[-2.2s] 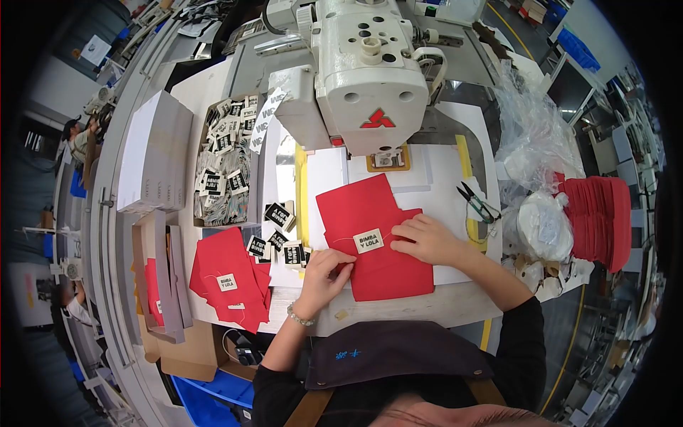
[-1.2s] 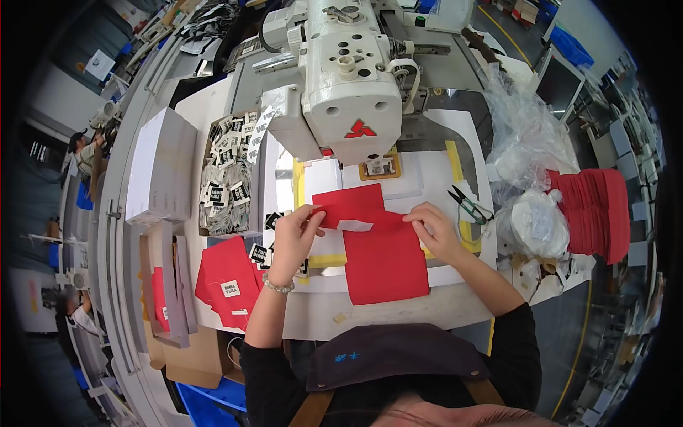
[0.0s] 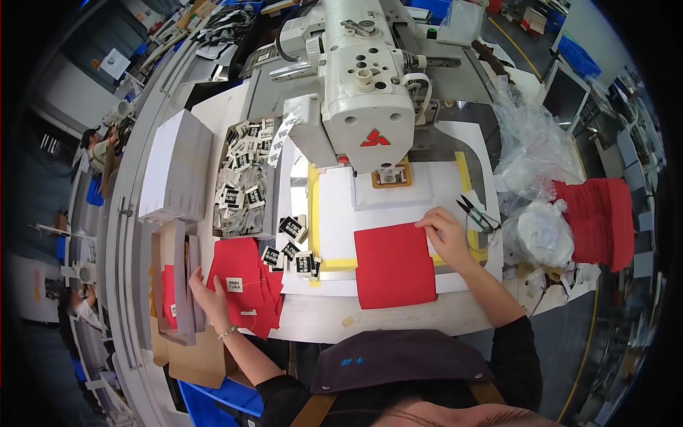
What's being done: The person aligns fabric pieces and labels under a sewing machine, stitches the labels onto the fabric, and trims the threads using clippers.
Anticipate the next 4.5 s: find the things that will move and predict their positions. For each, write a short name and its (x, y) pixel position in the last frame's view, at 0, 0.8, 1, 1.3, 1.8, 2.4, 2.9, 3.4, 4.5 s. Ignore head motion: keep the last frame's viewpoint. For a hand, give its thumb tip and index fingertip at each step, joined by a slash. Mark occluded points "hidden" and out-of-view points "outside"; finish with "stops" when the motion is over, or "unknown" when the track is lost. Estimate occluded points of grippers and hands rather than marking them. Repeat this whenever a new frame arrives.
thread clippers: (477, 216) (475, 213) (472, 212) (471, 218) (467, 231) stops
small white backing patch: hidden hidden hidden hidden (483, 199) (475, 198) (472, 195) (475, 197) (406, 208)
left hand: (212, 276)/(200, 268) (330, 228)/(335, 221) (367, 239)/(372, 232) (383, 253)/(389, 246) (387, 265)/(393, 259) (386, 269)/(393, 263) (385, 272)/(392, 269) (383, 274)/(393, 269) (396, 220)/(398, 207)
right hand: (426, 227)/(420, 225) (472, 218)/(474, 202) (470, 220)/(472, 205) (470, 223)/(467, 211) (475, 209)/(480, 196) (473, 206)/(475, 193) (471, 200)/(470, 194) (470, 197)/(472, 195) (414, 213)/(412, 200)

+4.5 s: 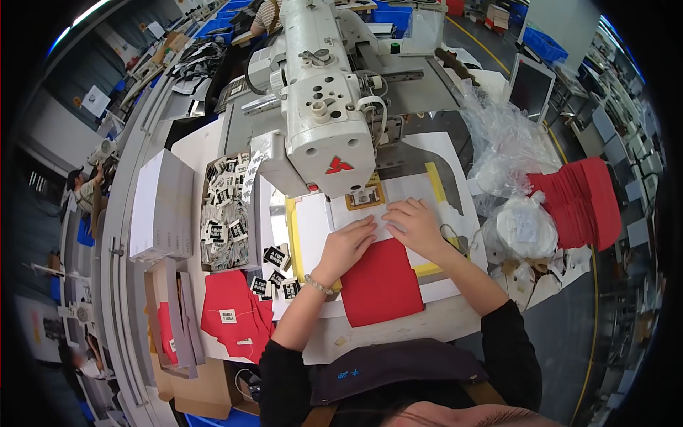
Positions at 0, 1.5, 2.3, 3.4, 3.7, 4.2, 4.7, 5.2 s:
thread clippers: (450, 239) (450, 239) (450, 239) (450, 239) (450, 239) (434, 233) (442, 225) (449, 231)
small white backing patch: (381, 225) (366, 197) stops
left hand: (373, 238)/(374, 226) (376, 233)/(373, 209) (382, 235)/(374, 205) (377, 216)/(376, 192) (372, 220)/(374, 196) (344, 272)/(345, 253) (384, 252)/(385, 242) (386, 254)/(392, 241)
right hand: (390, 229)/(386, 217) (371, 240)/(369, 217) (364, 238)/(366, 214) (370, 240)/(375, 216) (380, 239)/(382, 217) (432, 239)/(432, 223) (434, 244)/(426, 235) (422, 259)/(409, 249)

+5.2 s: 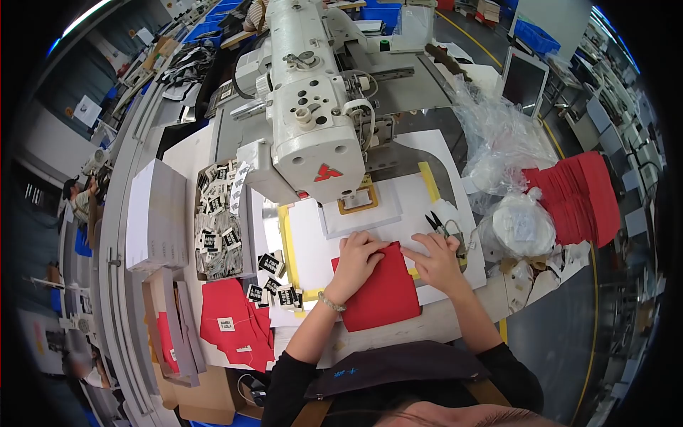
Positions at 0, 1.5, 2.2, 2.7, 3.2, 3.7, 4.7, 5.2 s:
plain red fabric piece: (377, 286) (375, 285) (418, 221) (405, 211) (359, 204) stops
left hand: (381, 257)/(386, 244) (377, 271)/(382, 263) (387, 249)/(396, 235) (371, 243)/(378, 232) (336, 237)/(342, 222) (346, 241)/(350, 226) (335, 240)/(328, 229) (335, 240)/(330, 229)
right hand: (418, 261)/(404, 252) (412, 291)/(392, 290) (429, 240)/(435, 208) (421, 228)/(423, 191) (385, 216)/(383, 177) (396, 217)/(384, 210) (397, 217)/(390, 214) (397, 219)/(392, 216)

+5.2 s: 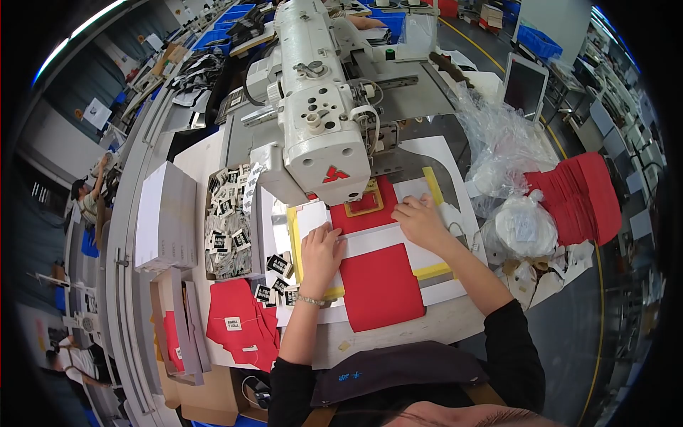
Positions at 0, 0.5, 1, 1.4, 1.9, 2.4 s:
left hand: (342, 242)/(338, 231) (341, 243)/(336, 231) (341, 242)/(335, 230) (340, 244)/(336, 233) (342, 243)/(339, 225) (345, 238)/(338, 215)
right hand: (402, 221)/(397, 219) (407, 230)/(399, 222) (405, 229)/(397, 219) (406, 231)/(399, 221) (395, 220)/(390, 205) (391, 226)/(390, 204)

